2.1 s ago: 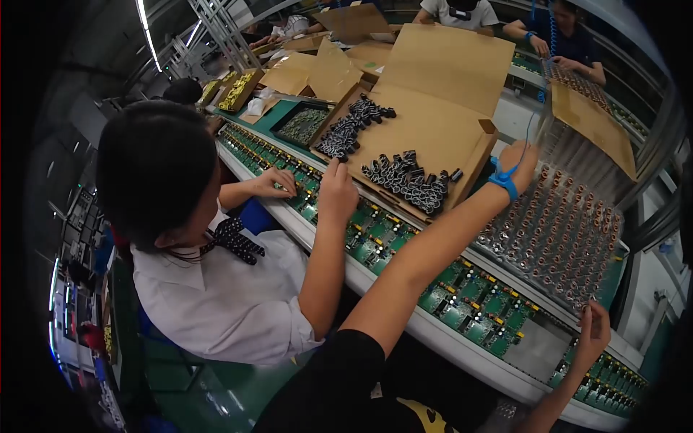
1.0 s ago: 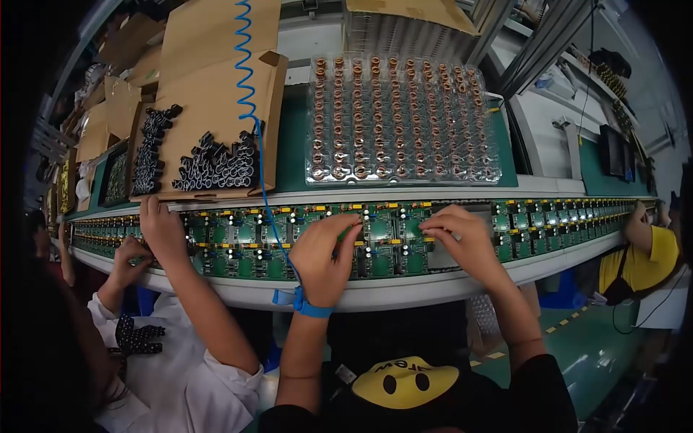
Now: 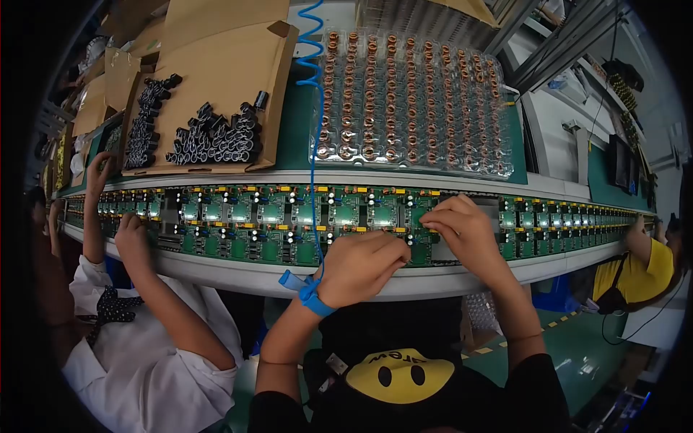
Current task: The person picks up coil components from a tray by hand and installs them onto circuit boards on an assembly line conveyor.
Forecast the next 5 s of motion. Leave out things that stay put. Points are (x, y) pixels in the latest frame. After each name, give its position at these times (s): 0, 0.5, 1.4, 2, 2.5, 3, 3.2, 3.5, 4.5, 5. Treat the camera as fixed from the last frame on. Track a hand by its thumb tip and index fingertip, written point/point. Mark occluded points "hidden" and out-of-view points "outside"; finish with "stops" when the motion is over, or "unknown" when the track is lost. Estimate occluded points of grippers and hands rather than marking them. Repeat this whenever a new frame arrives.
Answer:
copper wire coil: (422, 223) (421, 223) (420, 225) (424, 228) (423, 226) (421, 225) (423, 227) (427, 228) (450, 232) (450, 232)
copper wire coil: (407, 258) hidden hidden hidden hidden hidden hidden hidden (359, 263) (368, 263)
left hand: (398, 264)/(403, 257) (393, 278)/(393, 273) (391, 278)/(389, 271) (391, 277)/(391, 272) (395, 276)/(394, 270) (394, 276)/(393, 270) (392, 276)/(391, 270) (394, 276)/(393, 271) (360, 265)/(346, 261) (368, 266)/(356, 263)
right hand: (430, 227)/(424, 219) (430, 227)/(425, 219) (435, 231)/(424, 223) (437, 233)/(426, 227) (438, 231)/(424, 226) (438, 232)/(422, 227) (434, 234)/(424, 227) (431, 235)/(425, 229) (464, 288)/(473, 263) (472, 273)/(482, 254)

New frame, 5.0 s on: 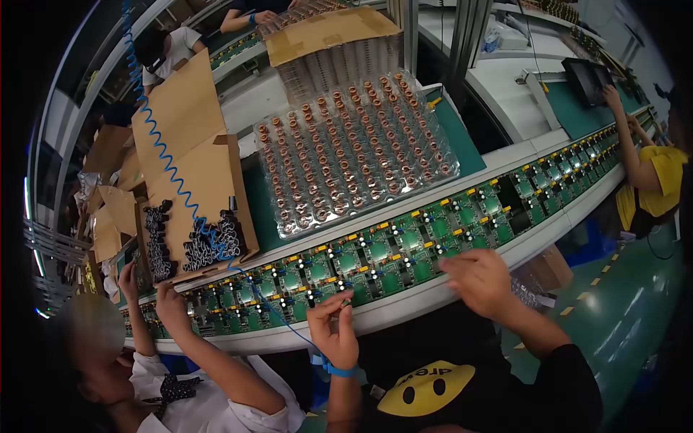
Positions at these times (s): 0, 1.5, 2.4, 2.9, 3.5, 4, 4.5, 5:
copper wire coil: (345, 303) (405, 213) stops
copper wire coil: hidden (417, 133) (452, 162) (449, 164) (457, 280) stops
left hand: (346, 305)/(334, 306) (402, 218)/(404, 208) (398, 217)/(402, 209) (399, 216)/(405, 207) (400, 216)/(404, 208) (396, 220)/(403, 207) (398, 216)/(404, 208) (401, 214)/(406, 209)
right hand: (446, 280)/(446, 260) (422, 140)/(423, 131) (456, 172)/(449, 160) (462, 181)/(456, 169) (465, 276)/(461, 269) (469, 276)/(465, 269) stops

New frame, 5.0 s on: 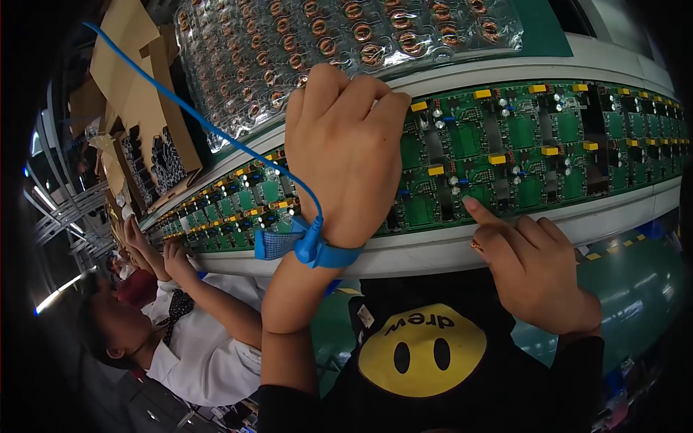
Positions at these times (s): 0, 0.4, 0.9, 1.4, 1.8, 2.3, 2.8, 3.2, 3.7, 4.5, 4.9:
copper wire coil: (476, 246) (477, 245) (478, 244) (478, 244) (481, 243) (513, 220) (545, 182) (490, 108) (459, 92) stops
copper wire coil: hidden hidden hidden hidden hidden hidden hidden outside (345, 258) (361, 252) (360, 248)
left hand: (389, 108)/(398, 100) (392, 105)/(400, 95) (390, 109)/(402, 98) (392, 113)/(403, 101) (388, 114)/(398, 103) (331, 72)/(324, 47) outside outside (343, 261)/(328, 262) (361, 258)/(345, 251) (361, 252)/(344, 247)
right hand: (492, 246)/(495, 241) (491, 244)/(495, 242) (490, 242)/(494, 240) (488, 242)/(492, 238) (489, 243)/(493, 236) (514, 232)/(515, 210) (554, 191)/(545, 165) (499, 112)/(483, 92) (476, 92)/(462, 82) (477, 89)/(456, 80) (475, 90)/(456, 80)

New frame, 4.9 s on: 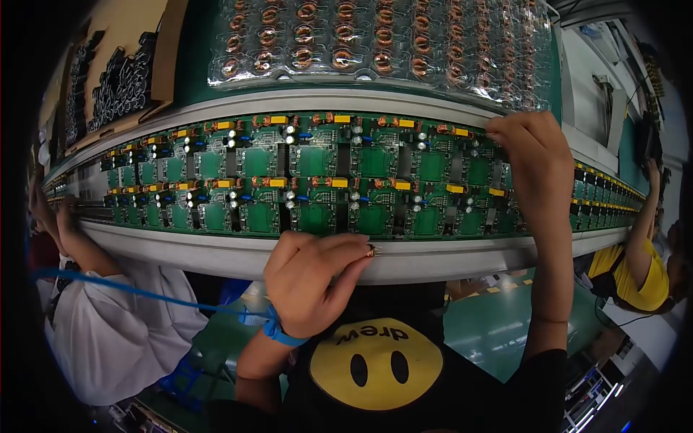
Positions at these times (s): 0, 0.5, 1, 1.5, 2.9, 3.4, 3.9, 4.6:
copper wire coil: (489, 133) (489, 133) (488, 135) (532, 153) hidden hidden hidden hidden
copper wire coil: (370, 250) (369, 247) (373, 248) (461, 237) (449, 204) (442, 200) (466, 193) (489, 178)
copper wire coil: hidden hidden hidden hidden hidden hidden (540, 165) (529, 213)
left hand: (361, 256)/(361, 247) (361, 254)/(361, 244) (362, 253)/(364, 245) (461, 241)/(473, 233) (455, 216)/(463, 210) (445, 212)/(453, 203) (474, 201)/(484, 193) (496, 184)/(504, 177)
right hand: (502, 136)/(495, 124) (504, 134)/(497, 121) (506, 139)/(496, 123) (540, 161)/(539, 152) (507, 8)/(503, 5) outside (539, 167)/(544, 160) (526, 217)/(533, 210)

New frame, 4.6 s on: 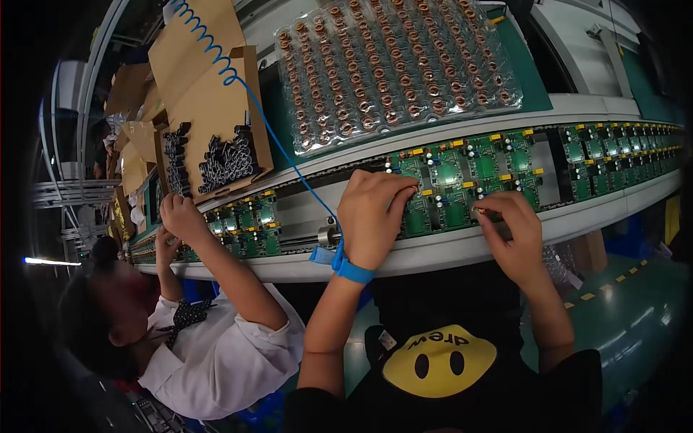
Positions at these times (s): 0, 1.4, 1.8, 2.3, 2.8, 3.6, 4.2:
copper wire coil: (479, 210) (479, 213) (480, 214) (484, 213) (486, 211) (464, 172) (448, 182)
copper wire coil: hidden hidden hidden hidden (282, 38) (395, 229) (405, 230)
left hand: (408, 191)/(413, 180) (412, 196)/(416, 187) (412, 199)/(417, 189) (327, 112)/(336, 94) (276, 49)/(275, 44) (394, 236)/(394, 224) (401, 238)/(399, 223)
right hand: (481, 217)/(480, 204) (479, 219)/(480, 206) (482, 219)/(481, 206) (485, 220)/(484, 205) (488, 218)/(487, 206) (471, 177)/(461, 166) (458, 179)/(449, 176)

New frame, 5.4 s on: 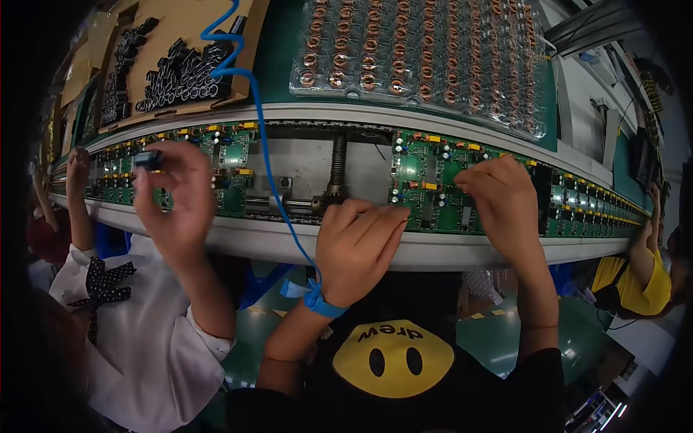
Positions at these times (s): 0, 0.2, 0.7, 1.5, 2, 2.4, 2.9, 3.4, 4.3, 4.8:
copper wire coil: (458, 184) (457, 184) (454, 186) (452, 185) (452, 187) (455, 190) (440, 191) (418, 189) hidden hidden
copper wire coil: (406, 219) (406, 219) (407, 220) (409, 222) (411, 221) (409, 222) (410, 236) (412, 247) (466, 145) (465, 142)
copper wire coil: hidden hidden hidden hidden hidden hidden hidden (533, 19) (542, 131) (571, 146)
left hand: (396, 226)/(405, 209) (397, 224)/(405, 212) (395, 225)/(405, 208) (399, 227)/(407, 212) (403, 228)/(409, 214) (403, 229)/(409, 216) (400, 239)/(413, 224) (396, 245)/(415, 237) (456, 145)/(466, 138) (454, 140)/(468, 135)
right hand: (470, 187)/(463, 181) (468, 190)/(462, 181) (467, 192)/(461, 183) (469, 193)/(459, 181) (470, 198)/(459, 182) (465, 197)/(460, 186) (443, 194)/(441, 189) (533, 25)/(533, 22) (540, 137)/(547, 122) (564, 158)/(576, 140)

